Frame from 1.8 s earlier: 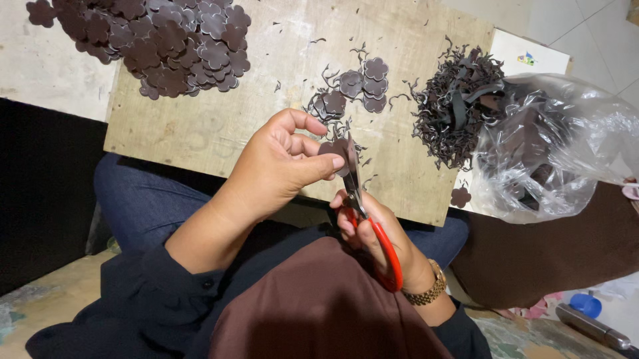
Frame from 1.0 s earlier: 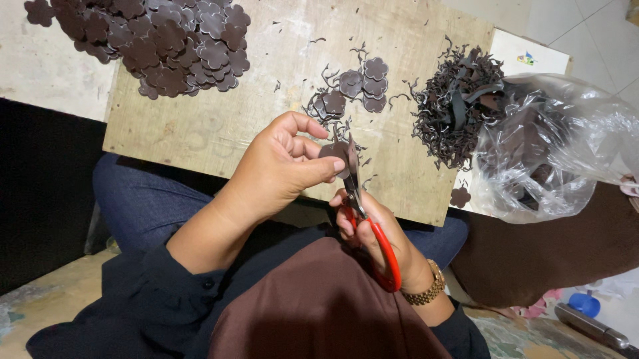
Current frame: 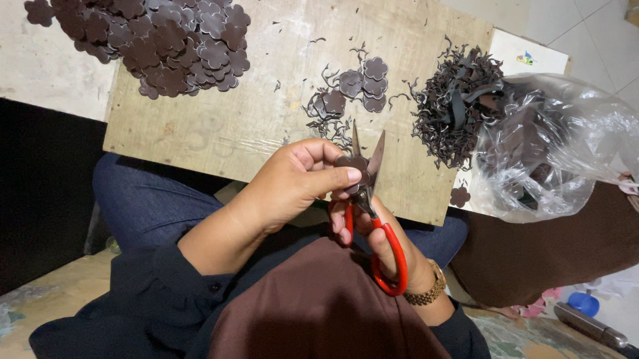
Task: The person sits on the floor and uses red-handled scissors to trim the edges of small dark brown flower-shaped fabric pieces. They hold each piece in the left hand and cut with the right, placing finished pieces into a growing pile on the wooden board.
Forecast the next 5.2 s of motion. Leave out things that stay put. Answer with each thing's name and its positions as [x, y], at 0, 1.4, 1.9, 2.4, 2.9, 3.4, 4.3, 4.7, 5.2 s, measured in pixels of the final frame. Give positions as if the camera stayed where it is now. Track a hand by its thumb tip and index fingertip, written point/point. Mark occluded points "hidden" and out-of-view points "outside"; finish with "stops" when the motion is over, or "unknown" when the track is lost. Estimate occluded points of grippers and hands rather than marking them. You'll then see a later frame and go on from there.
dark brown flower-shaped fabric piece: [351, 171] [344, 164] [339, 163] [335, 161] [328, 155] [331, 161] [328, 150] [333, 155] [333, 157]
left hand: [351, 174]/[346, 176] [342, 160]/[343, 165] [339, 157]/[338, 161] [336, 153]/[335, 157] [333, 153]/[327, 151] [340, 163]/[333, 160] [334, 159]/[331, 144] [336, 160]/[336, 150] [335, 162]/[332, 145]
right hand: [382, 233]/[336, 195] [371, 217]/[339, 202] [366, 215]/[340, 202] [363, 216]/[339, 204] [362, 217]/[338, 207] [365, 217]/[336, 199] [359, 215]/[336, 205] [370, 219]/[336, 193] [360, 230]/[329, 190]

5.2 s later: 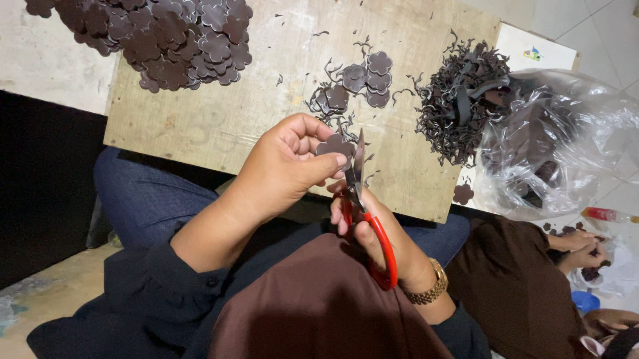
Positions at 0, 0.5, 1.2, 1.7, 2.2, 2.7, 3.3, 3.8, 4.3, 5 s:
dark brown flower-shaped fabric piece: [335, 153] [333, 155] [334, 154] [335, 153] [339, 157] [349, 162] [350, 167] [354, 169] [355, 168] [350, 166]
left hand: [338, 158]/[335, 141] [339, 162]/[330, 138] [337, 160]/[326, 135] [339, 159]/[330, 140] [341, 160]/[333, 151] [349, 166]/[347, 162] stops
right hand: [362, 227]/[331, 186] [363, 226]/[332, 196] [365, 219]/[334, 200] [365, 217]/[335, 197] [367, 216]/[334, 198] [377, 223]/[334, 190] [376, 225]/[332, 195] [377, 225]/[335, 190] [376, 221]/[333, 192] [370, 215]/[335, 198]

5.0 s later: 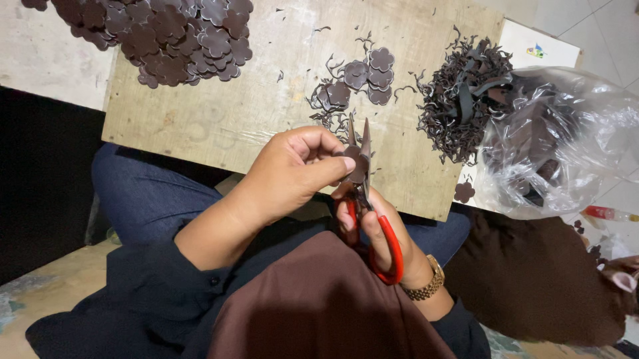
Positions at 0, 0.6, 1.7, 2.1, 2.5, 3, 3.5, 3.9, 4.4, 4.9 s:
red-handled scissors: [362, 197] [364, 196] [367, 196] [370, 192] [363, 189] [360, 189] [362, 190] [355, 197] [353, 196] [349, 197]
dark brown flower-shaped fabric piece: [351, 164] [352, 163] [354, 164] [344, 158] [334, 152] [326, 142] [334, 147] [326, 150] [327, 148] [330, 141]
left hand: [349, 163]/[347, 163] [349, 160]/[347, 160] [351, 157]/[351, 154] [342, 154]/[340, 148] [338, 147]/[339, 145] [339, 144]/[343, 134] [336, 155]/[326, 120] [333, 159]/[325, 123] [329, 155]/[321, 120] [328, 148]/[324, 114]
right hand: [372, 213]/[336, 196] [369, 209]/[340, 196] [371, 213]/[343, 194] [372, 209]/[349, 188] [356, 207]/[348, 171] [338, 209]/[355, 165] [368, 210]/[337, 175] [361, 219]/[333, 182] [350, 215]/[333, 188] [332, 223]/[347, 164]

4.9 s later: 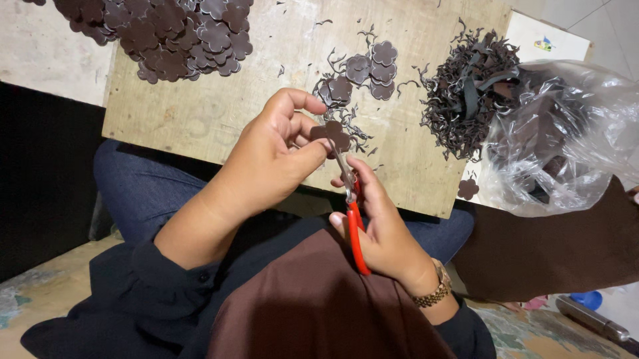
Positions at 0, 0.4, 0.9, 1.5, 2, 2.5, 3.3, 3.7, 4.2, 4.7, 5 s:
red-handled scissors: [350, 193] [355, 194] [356, 196] [356, 197] [356, 197] [357, 197] [363, 198] [365, 199] [370, 198] stops
dark brown flower-shaped fabric piece: [330, 138] [331, 141] [332, 143] [333, 145] [334, 148] [335, 149] [345, 157] [349, 164] [363, 168] [372, 168] [371, 169]
left hand: [329, 144]/[325, 109] [333, 147]/[321, 107] [336, 151]/[320, 115] [335, 152]/[320, 120] [338, 154]/[325, 123] [338, 151]/[333, 145] [346, 161]/[344, 160] [350, 168]/[347, 169] [359, 165]/[356, 163] [366, 167]/[358, 172] [364, 169]/[354, 175]
right hand: [333, 220]/[348, 160] [375, 229]/[332, 177] [372, 231]/[333, 185] [363, 221]/[331, 189] [367, 222]/[329, 188] [363, 216]/[332, 189] [380, 227]/[333, 187] [387, 228]/[331, 193] [398, 225]/[340, 189] [389, 224]/[343, 194] [393, 229]/[341, 188]

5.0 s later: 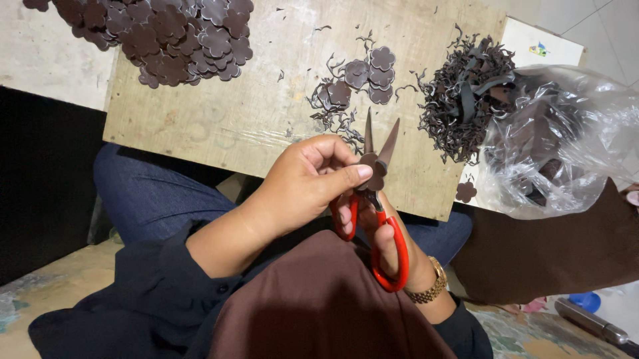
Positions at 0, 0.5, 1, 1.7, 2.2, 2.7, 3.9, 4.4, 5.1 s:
red-handled scissors: [371, 197] [368, 197] [366, 197] [362, 197] [369, 184] [419, 167] [397, 140] [404, 131] [401, 136]
dark brown flower-shaped fabric piece: [370, 173] [365, 170] [359, 168] [346, 168] [341, 153] [335, 147] hidden hidden hidden
left hand: [363, 172]/[353, 178] [360, 170]/[352, 175] [354, 166]/[351, 167] [342, 156]/[343, 156] [343, 167]/[357, 144] [330, 137]/[337, 136] [353, 121]/[324, 70] [349, 109]/[343, 80] [332, 99]/[333, 81]
right hand: [392, 231]/[341, 191] [375, 216]/[341, 202] [377, 217]/[339, 186] [366, 216]/[338, 193] [369, 198]/[348, 178] [403, 174]/[407, 158] [388, 149]/[411, 131] stops

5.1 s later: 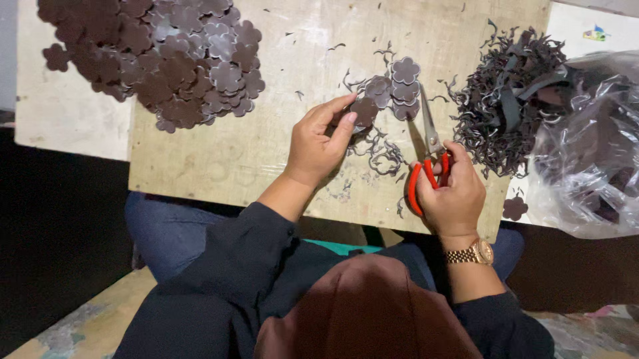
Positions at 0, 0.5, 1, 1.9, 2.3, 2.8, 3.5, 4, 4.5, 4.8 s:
dark brown flower-shaped fabric piece: [362, 112] [368, 126] [368, 128] [362, 133] [366, 129] [368, 131] stops
left hand: [352, 119]/[352, 100] [364, 140]/[363, 108] [370, 147]/[364, 118] [342, 133]/[369, 112] [335, 128]/[370, 108] [331, 123]/[371, 107] [327, 118]/[373, 108] [328, 119]/[370, 107] [328, 118]/[371, 108] [333, 120]/[374, 111]

